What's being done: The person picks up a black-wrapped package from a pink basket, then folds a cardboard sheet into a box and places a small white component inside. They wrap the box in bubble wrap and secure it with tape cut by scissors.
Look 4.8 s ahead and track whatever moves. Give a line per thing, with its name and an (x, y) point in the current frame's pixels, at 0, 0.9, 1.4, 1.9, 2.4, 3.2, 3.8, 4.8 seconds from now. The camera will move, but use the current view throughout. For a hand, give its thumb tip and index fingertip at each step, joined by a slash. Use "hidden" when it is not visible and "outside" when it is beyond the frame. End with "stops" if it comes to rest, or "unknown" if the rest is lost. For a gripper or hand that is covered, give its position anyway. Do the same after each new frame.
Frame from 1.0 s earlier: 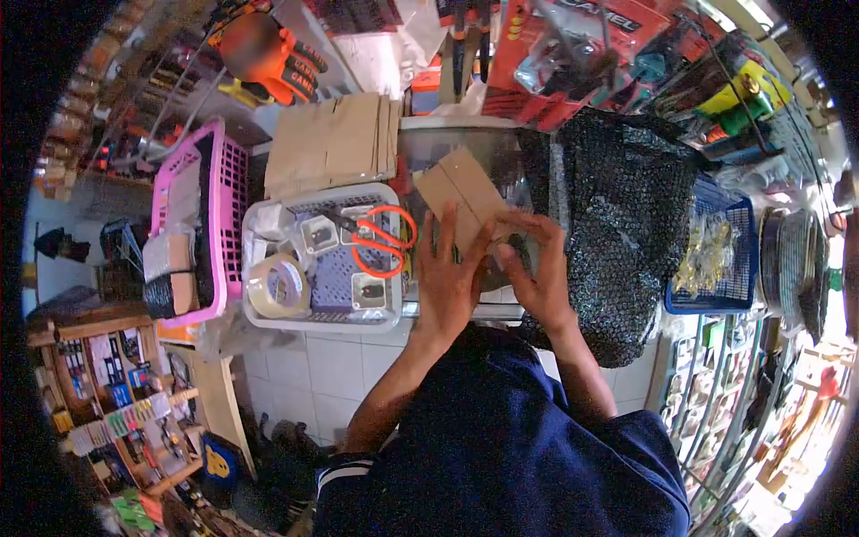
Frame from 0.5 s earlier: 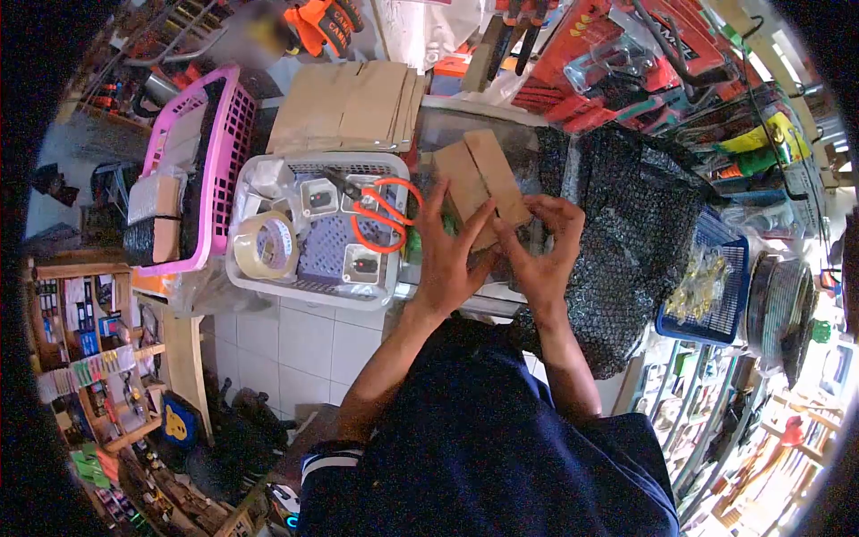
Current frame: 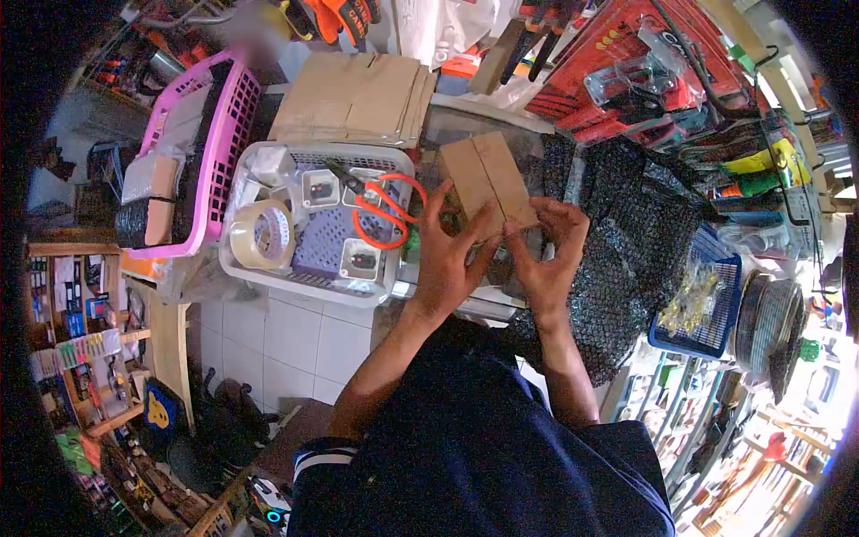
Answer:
small brown cardboard box: (487, 183) (482, 187) (480, 187) (475, 187) (480, 193) (521, 186) (535, 187) (519, 196)
left hand: (495, 240)/(496, 202) (497, 244)/(498, 206) (488, 249)/(503, 229) (495, 244)/(491, 222) (495, 246)/(453, 186) (507, 223)/(474, 180) (525, 247)/(478, 187) (507, 264)/(459, 198)
right hand: (512, 227)/(549, 205) (555, 226)/(518, 230) (515, 218)/(529, 228) (520, 214)/(536, 208) (554, 220)/(551, 207) (527, 226)/(541, 217) (561, 250)/(562, 227) (526, 258)/(550, 240)

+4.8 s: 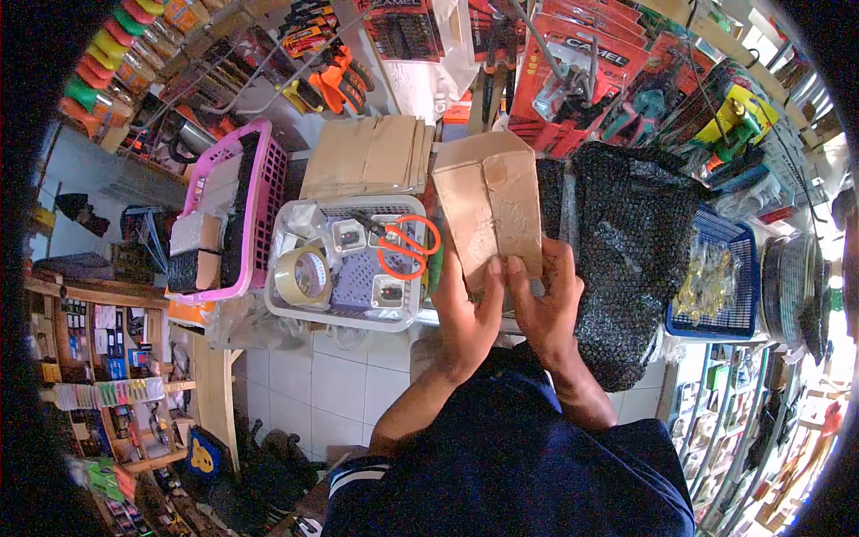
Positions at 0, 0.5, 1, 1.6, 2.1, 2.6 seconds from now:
small brown cardboard box: (490, 208) (478, 209) (494, 250) (492, 241) (484, 240) (484, 240)
small white square component: (349, 236) (349, 236) (349, 236) (349, 236) (349, 236) (334, 223)
left hand: (495, 265)/(445, 218) (436, 286)/(438, 224) (463, 295)/(475, 255) (375, 279)/(354, 242) (336, 246)/(338, 219) (336, 259)/(320, 206)
right hand: (513, 260)/(530, 241) (531, 269)/(532, 223) (529, 306)/(587, 241) (499, 280)/(545, 206) (521, 284)/(586, 201) (501, 283)/(534, 214)

